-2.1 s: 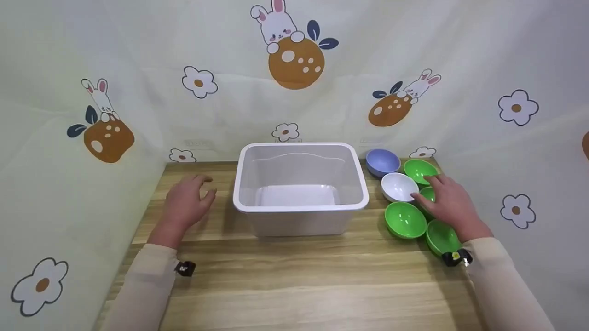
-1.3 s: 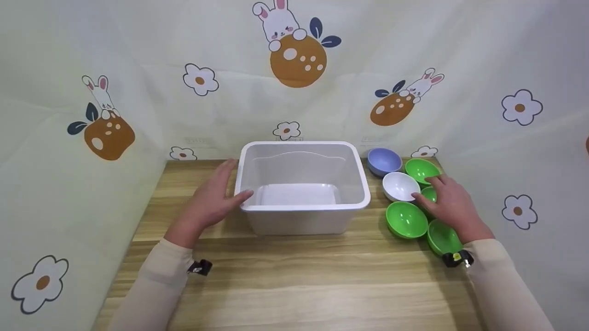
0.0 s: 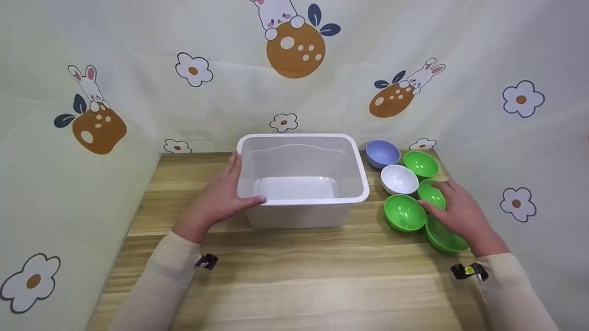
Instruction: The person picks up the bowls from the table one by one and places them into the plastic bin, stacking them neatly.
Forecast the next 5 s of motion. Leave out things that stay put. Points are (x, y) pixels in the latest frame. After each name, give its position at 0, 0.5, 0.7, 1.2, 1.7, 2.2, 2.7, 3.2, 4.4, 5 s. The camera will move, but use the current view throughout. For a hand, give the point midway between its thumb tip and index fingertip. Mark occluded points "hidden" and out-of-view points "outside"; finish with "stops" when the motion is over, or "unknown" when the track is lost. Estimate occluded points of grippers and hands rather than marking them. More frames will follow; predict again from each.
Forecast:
green plastic bowl: (445, 236) (445, 236) (445, 236) (443, 230) (443, 230) (444, 227) (441, 212) (422, 192) (375, 162) (352, 157)
right hand: (421, 196) (435, 221) (435, 226) (436, 232) (435, 231) (438, 228) (434, 213) (415, 192) (369, 164) (344, 159)

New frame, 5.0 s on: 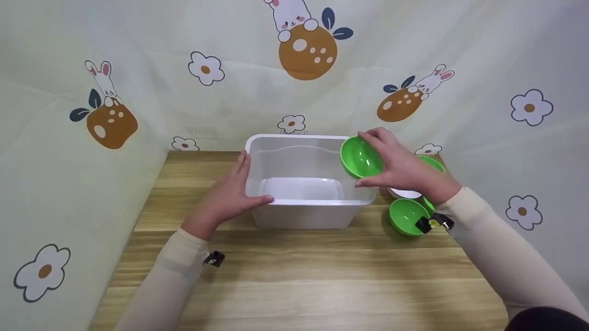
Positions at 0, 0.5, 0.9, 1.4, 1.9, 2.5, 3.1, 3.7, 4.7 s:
green plastic bowl: (362, 159) (342, 153) (325, 155) (306, 154) (293, 157) (286, 157) (278, 163) (273, 175) (272, 183)
right hand: (353, 162) (332, 157) (316, 159) (297, 159) (285, 162) (279, 161) (273, 168) (268, 179) (266, 187)

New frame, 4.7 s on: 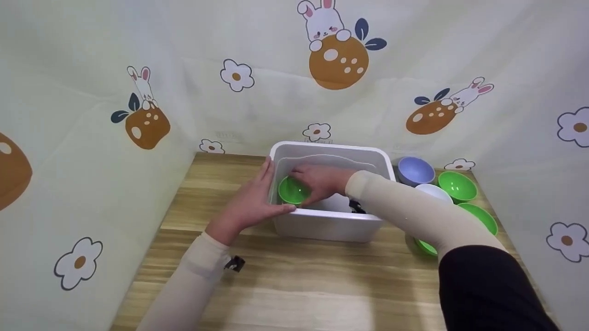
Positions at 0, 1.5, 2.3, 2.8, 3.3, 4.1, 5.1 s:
right hand: (288, 194) (291, 195) (312, 168) (369, 162) (412, 188) (445, 221) (443, 237)

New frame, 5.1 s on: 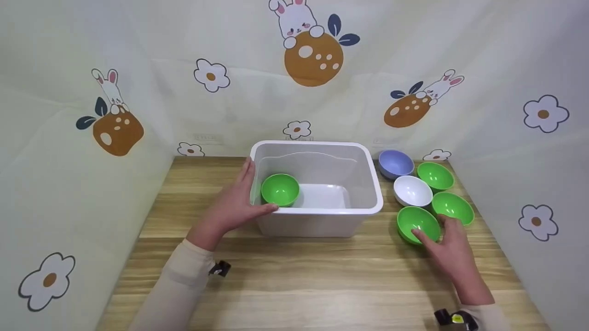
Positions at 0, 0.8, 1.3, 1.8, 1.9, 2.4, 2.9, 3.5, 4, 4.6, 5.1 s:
green plastic bowl: (418, 226) (419, 225) (418, 224) (418, 224) (418, 224) (422, 222) (422, 210) (419, 188) (412, 178) (397, 170) (387, 166)
right hand: (424, 226) (418, 228) (416, 227) (416, 226) (417, 227) (420, 227) (423, 214) (419, 191) (412, 182) (396, 174) (386, 169)

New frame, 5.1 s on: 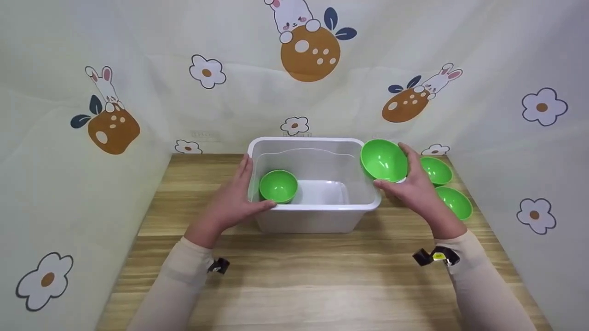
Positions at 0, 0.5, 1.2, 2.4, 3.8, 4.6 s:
green plastic bowl: (384, 162) (370, 159) (350, 156) (329, 149) (296, 150) (287, 162)
right hand: (385, 165) (370, 162) (349, 160) (329, 152) (295, 153) (286, 165)

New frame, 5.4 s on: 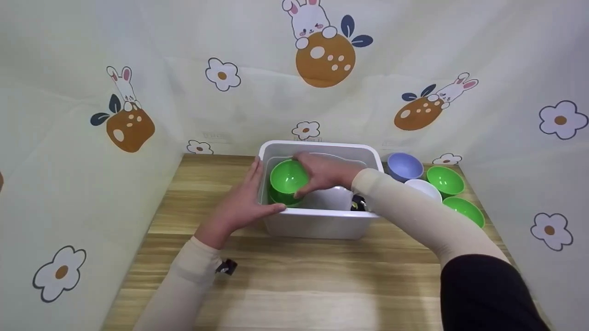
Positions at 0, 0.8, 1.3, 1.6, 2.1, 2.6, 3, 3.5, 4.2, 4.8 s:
green plastic bowl: (289, 177) (286, 182) (285, 186) stops
right hand: (289, 181) (286, 184) (285, 188) (287, 191) (288, 193) (290, 194) (292, 188) (307, 170) (360, 182) (396, 199)

